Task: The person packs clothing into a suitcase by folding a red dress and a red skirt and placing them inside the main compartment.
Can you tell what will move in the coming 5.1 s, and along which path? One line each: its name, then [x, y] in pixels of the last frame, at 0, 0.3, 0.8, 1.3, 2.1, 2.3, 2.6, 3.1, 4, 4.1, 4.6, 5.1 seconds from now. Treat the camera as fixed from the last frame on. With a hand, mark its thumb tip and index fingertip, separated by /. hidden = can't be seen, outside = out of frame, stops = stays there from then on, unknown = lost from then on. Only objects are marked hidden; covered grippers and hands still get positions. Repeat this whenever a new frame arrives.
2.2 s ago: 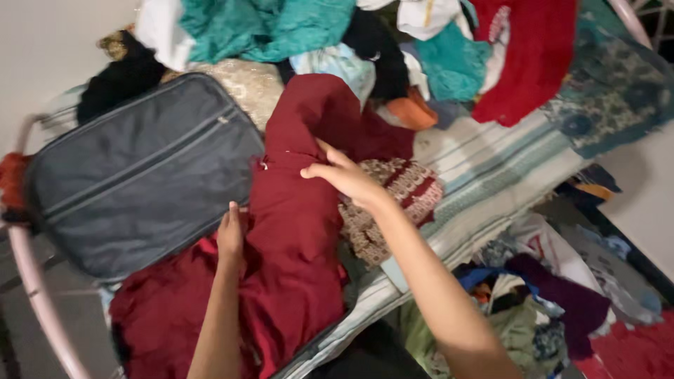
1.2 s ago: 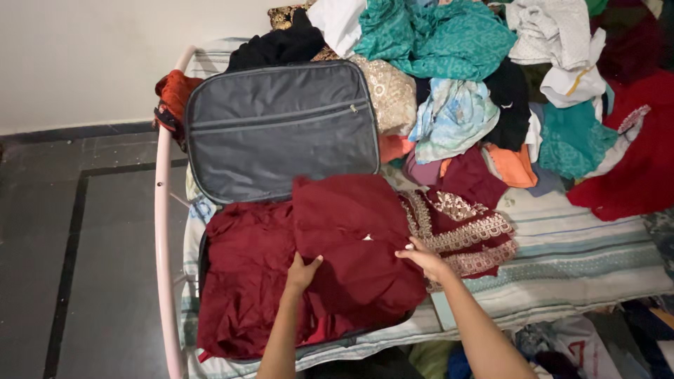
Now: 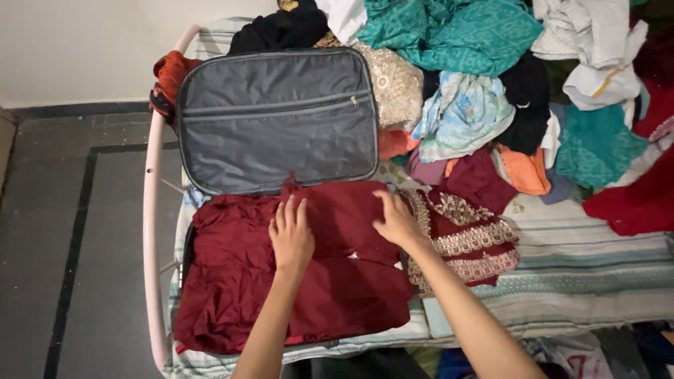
red garment with gold embroidery: [459, 238] [459, 238] [459, 238] [459, 238] [459, 238] [459, 238] [459, 238] [447, 239] [438, 252] [436, 253] [427, 259] [427, 246]
left hand: [306, 229]/[301, 200] [337, 249]/[317, 207] [333, 262]/[319, 210] [331, 268]/[321, 239] [327, 286]/[318, 255] [340, 251]/[333, 224] [395, 228]/[393, 205] [426, 241]/[425, 227] [417, 250]/[418, 233] [412, 265]/[410, 240] [402, 269]/[405, 250] [405, 249]/[405, 239]
right hand: [373, 223]/[377, 191] [348, 251]/[351, 199] [353, 251]/[352, 197] [360, 259]/[371, 226] [361, 271]/[369, 237] [389, 251]/[400, 224] [430, 244]/[440, 225] [445, 253]/[446, 243] [407, 278]/[401, 271] [416, 268]/[411, 268] [428, 253]/[435, 232] [436, 233]/[437, 232]

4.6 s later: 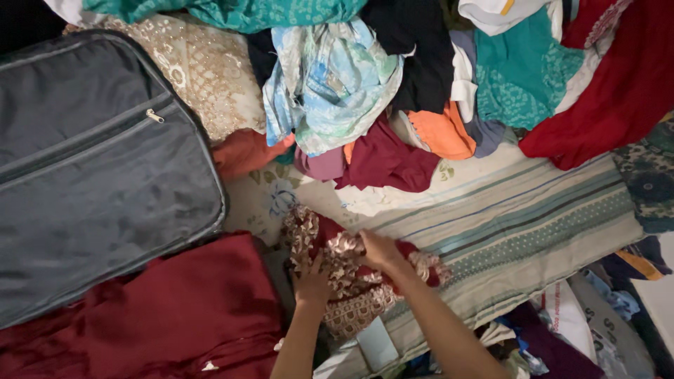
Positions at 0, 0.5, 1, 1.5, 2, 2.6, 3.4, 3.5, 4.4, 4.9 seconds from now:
red garment with gold embroidery: [353, 268] [346, 260] [336, 218] [114, 308] outside outside outside outside outside outside
left hand: [329, 287]/[329, 261] [323, 269]/[322, 254] [299, 238]/[291, 224] [141, 304]/[177, 272] outside outside outside outside outside outside
right hand: [352, 261]/[357, 231] [352, 242]/[355, 238] [334, 205]/[336, 185] outside/[17, 327] outside/[95, 361] outside/[218, 320] outside/[104, 350] outside/[76, 355] outside/[108, 374] outside/[132, 346]

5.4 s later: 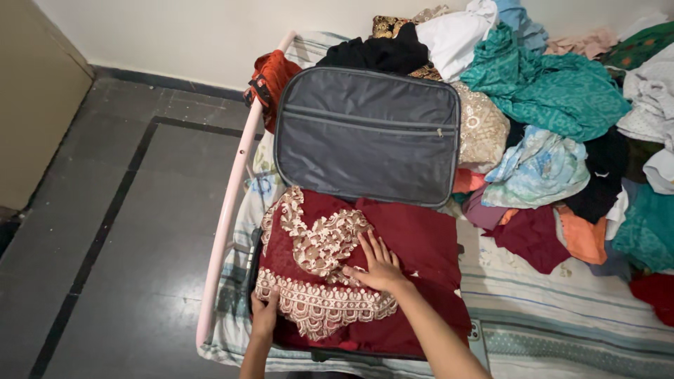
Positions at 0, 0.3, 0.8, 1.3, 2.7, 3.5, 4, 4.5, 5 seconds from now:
red garment with gold embroidery: [321, 263] [324, 261] [320, 241] stops
left hand: [276, 287]/[265, 282] [266, 288]/[254, 283] [332, 300]/[305, 243] [328, 310]/[313, 248] [329, 293]/[308, 245] [491, 250]/[502, 238] [487, 261]/[497, 251] [495, 258]/[503, 242] [499, 257]/[507, 244]
right hand: [344, 271]/[362, 233] [351, 269]/[364, 231] [371, 308]/[374, 248] [358, 316]/[357, 256] [398, 293]/[385, 262] [522, 262]/[534, 240] [515, 231]/[525, 218] [517, 233]/[512, 226] [520, 228]/[526, 226]

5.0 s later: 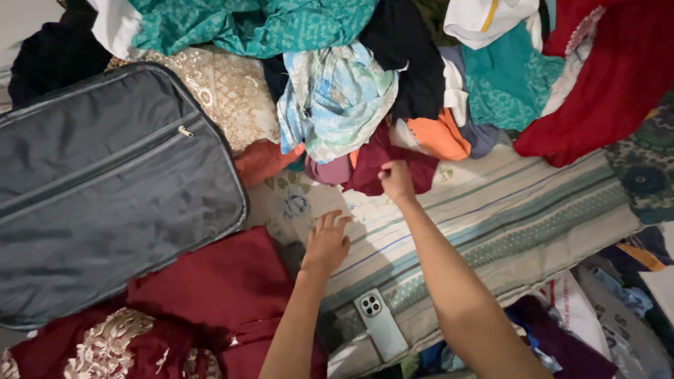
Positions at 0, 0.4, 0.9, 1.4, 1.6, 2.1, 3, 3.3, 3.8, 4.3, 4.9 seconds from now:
crimson drawstring skirt: [388, 164] [385, 167] [365, 204] [342, 243] [347, 264] [317, 293] [131, 280] [40, 348] outside outside outside
left hand: [346, 241]/[349, 219] [345, 244]/[348, 220] [382, 257]/[358, 210] [324, 275]/[328, 256] [296, 299]/[313, 259] [259, 299]/[264, 267] outside outside outside outside outside
right hand: [379, 170]/[384, 164] [409, 157]/[410, 148] [382, 232]/[377, 226] [338, 290]/[330, 280] [338, 292]/[310, 261] [365, 245]/[355, 225] [311, 166]/[301, 130] [222, 272]/[216, 219] outside outside [193, 358]/[213, 318]

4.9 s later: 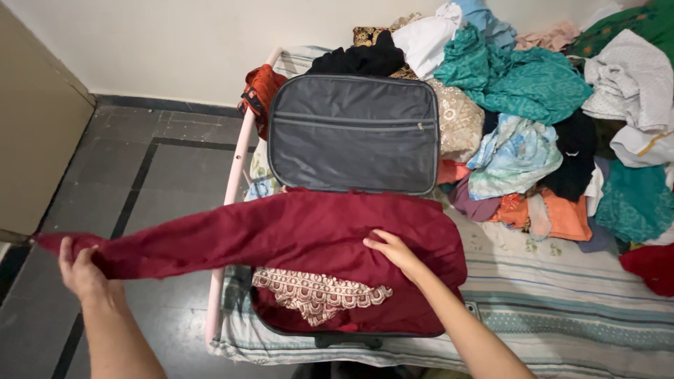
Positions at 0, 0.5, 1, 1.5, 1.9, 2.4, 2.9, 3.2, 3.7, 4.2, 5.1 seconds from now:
crimson drawstring skirt: [311, 237] [308, 235] [350, 239] [354, 232] [366, 239] [369, 238] [371, 240] [368, 239] [348, 231] [385, 232] [398, 238]
left hand: [92, 251]/[68, 237] [149, 197]/[119, 158] [377, 266]/[396, 252] [320, 229]/[326, 215] [315, 232]/[318, 214] [296, 245]/[292, 220] [296, 246]/[288, 219] [292, 240]/[285, 213] [269, 212]/[263, 176] [437, 257]/[444, 219] [372, 235]/[356, 209]
right hand: [367, 242]/[373, 233] [351, 247]/[357, 235] [427, 217]/[400, 221] [412, 215]/[406, 189] [457, 248]/[454, 238] [454, 245]/[456, 236] [368, 283]/[370, 275] [360, 286]/[365, 284] [392, 251]/[397, 234] [459, 223]/[430, 225] [437, 241]/[441, 219]

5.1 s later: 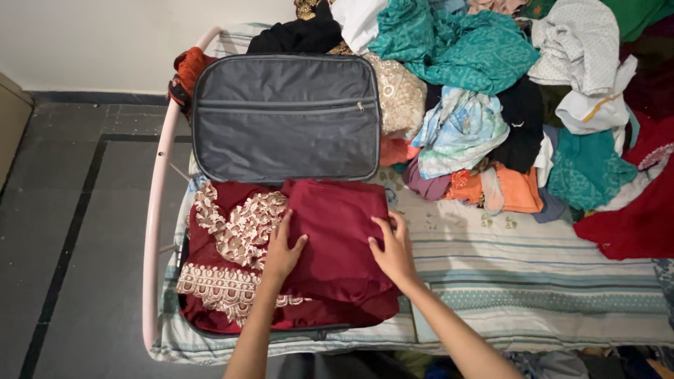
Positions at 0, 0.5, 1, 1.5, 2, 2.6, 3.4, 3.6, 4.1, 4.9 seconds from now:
crimson drawstring skirt: [335, 238] [353, 196] [345, 242] [339, 240] [298, 228] [265, 250] [273, 252] stops
left hand: [305, 238]/[287, 211] [344, 204]/[338, 173] [346, 305]/[357, 273] [314, 245]/[282, 226] [245, 224]/[235, 207] [214, 238]/[193, 211] [247, 276]/[245, 211] [252, 273]/[248, 212] [261, 267]/[251, 213] [252, 254]/[246, 227]
right hand: [372, 239]/[375, 216] [363, 208]/[367, 195] [406, 236]/[392, 244] [363, 243]/[381, 208] [338, 225]/[345, 200] [282, 251]/[284, 210] [283, 281]/[280, 220] [282, 280]/[281, 219] [280, 275]/[284, 216] [277, 277]/[280, 217]

